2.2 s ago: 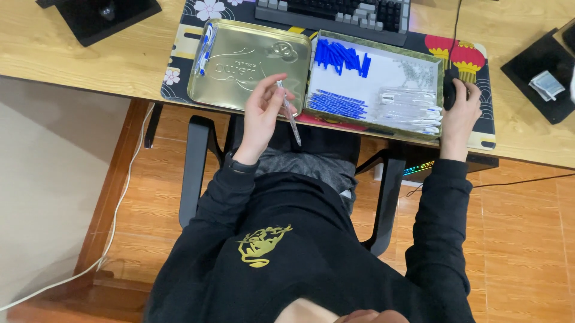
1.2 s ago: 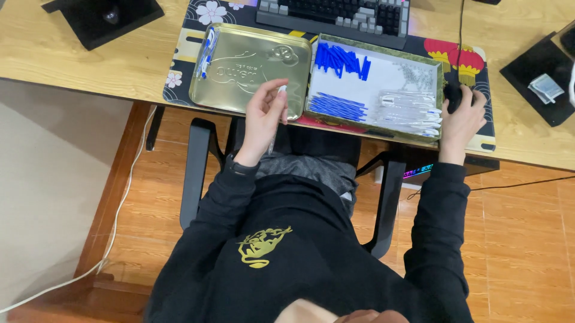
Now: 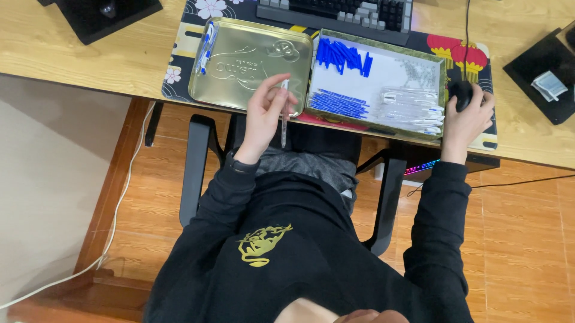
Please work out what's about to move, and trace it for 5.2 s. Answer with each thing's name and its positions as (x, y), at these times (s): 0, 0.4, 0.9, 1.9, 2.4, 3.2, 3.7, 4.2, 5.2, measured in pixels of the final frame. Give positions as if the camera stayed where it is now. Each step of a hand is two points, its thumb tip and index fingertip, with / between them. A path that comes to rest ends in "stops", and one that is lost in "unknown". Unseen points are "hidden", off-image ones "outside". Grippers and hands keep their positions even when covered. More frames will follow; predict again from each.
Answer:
black computer mouse: (461, 92) (456, 90) (463, 104) stops
clear pen barrel with white clip: (285, 114) (291, 113) (289, 102) (281, 81) (267, 91) (299, 116) (306, 112) (302, 108) (297, 110)
left hand: (285, 91)/(290, 76) (284, 89)/(284, 79) (275, 84)/(269, 75) (264, 73)/(260, 66) (272, 77)/(275, 66) (314, 116)/(318, 112) (317, 115)/(323, 104) (312, 109)/(319, 101) (310, 110)/(316, 99)
right hand: (456, 99)/(471, 86) (451, 101)/(466, 85) (489, 83)/(503, 77) (356, 96)/(358, 100) (358, 92)/(356, 89) (358, 96)/(354, 95) (378, 83)/(375, 68) (412, 67)/(405, 75) (378, 73)/(378, 75)

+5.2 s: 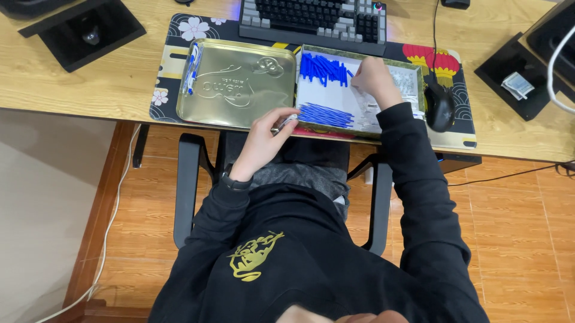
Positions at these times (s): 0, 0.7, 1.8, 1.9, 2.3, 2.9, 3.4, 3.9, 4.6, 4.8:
clear pen barrel with white clip: (283, 124) (294, 133) (292, 131) (291, 131) (291, 133) (289, 135) (309, 132) (310, 138) stops
blue plastic pen tube: (350, 74) (334, 102) (316, 125) (316, 126) (314, 126) (307, 130) (320, 128) (320, 138) stops
left hand: (295, 123)/(300, 112) (304, 132)/(309, 120) (305, 129)/(309, 123) (305, 129)/(309, 124) (307, 131)/(309, 124) (308, 133)/(308, 121) (311, 140)/(314, 123) (308, 137)/(311, 134) (306, 137)/(317, 127) (308, 137)/(316, 129)
right hand: (358, 83)/(358, 84) (330, 106)/(330, 81) (324, 125)/(321, 118) (324, 126)/(322, 119) (320, 126)/(322, 116) (311, 131)/(311, 125) (327, 132)/(327, 127) (332, 139)/(320, 132) (339, 126)/(316, 129) (337, 125)/(318, 129)

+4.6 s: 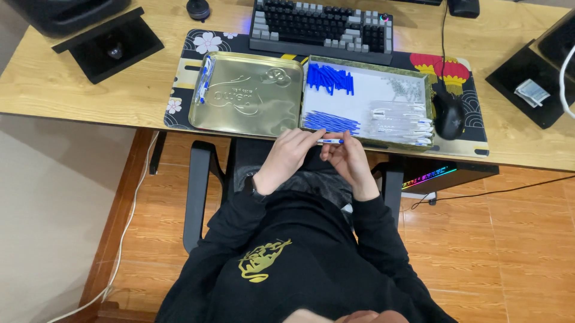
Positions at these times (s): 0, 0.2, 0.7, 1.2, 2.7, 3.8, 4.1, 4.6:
clear pen barrel with white clip: (323, 142) (320, 142) (321, 141) (321, 139) (250, 81) (208, 65) (218, 73) (218, 73)
blue plastic pen tube: (334, 141) (331, 142) (332, 141) (330, 139) (258, 76) hidden hidden hidden
left hand: (314, 142)/(324, 133) (316, 142)/(323, 134) (316, 141)/(324, 132) (315, 143)/(325, 134) (245, 91)/(251, 86) (209, 73)/(212, 72) (229, 80)/(229, 86) (303, 132)/(309, 115)
right hand: (347, 132)/(325, 135) (345, 132)/(327, 135) (344, 135)/(328, 135) (358, 129)/(341, 130) (378, 136)/(362, 135) (362, 142)/(349, 148) (368, 137)/(355, 142) (375, 109)/(372, 104)

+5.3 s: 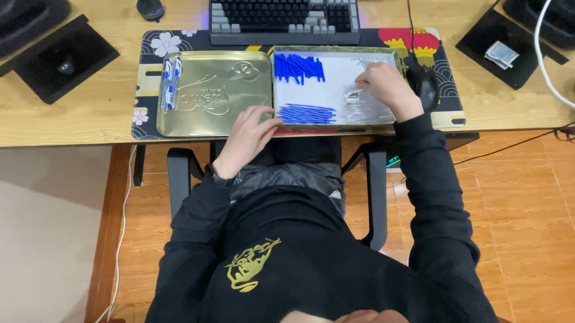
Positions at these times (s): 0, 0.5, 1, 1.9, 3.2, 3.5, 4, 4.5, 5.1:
clear pen barrel with white clip: (367, 94) (367, 94) (365, 93) (335, 89) (263, 125) (280, 134) stops
left hand: (275, 129)/(280, 123) (274, 128)/(278, 122) (275, 124)/(281, 119) (294, 112)/(296, 96) (271, 127)/(272, 120) (286, 135)/(286, 126) stops
right hand: (357, 84)/(356, 85) (358, 86)/(358, 82) (359, 88)/(358, 83) (339, 68)/(335, 59) (330, 76)/(328, 66) (301, 127)/(296, 121) (296, 130)/(292, 126) (295, 124)/(289, 111) (303, 110)/(302, 108)

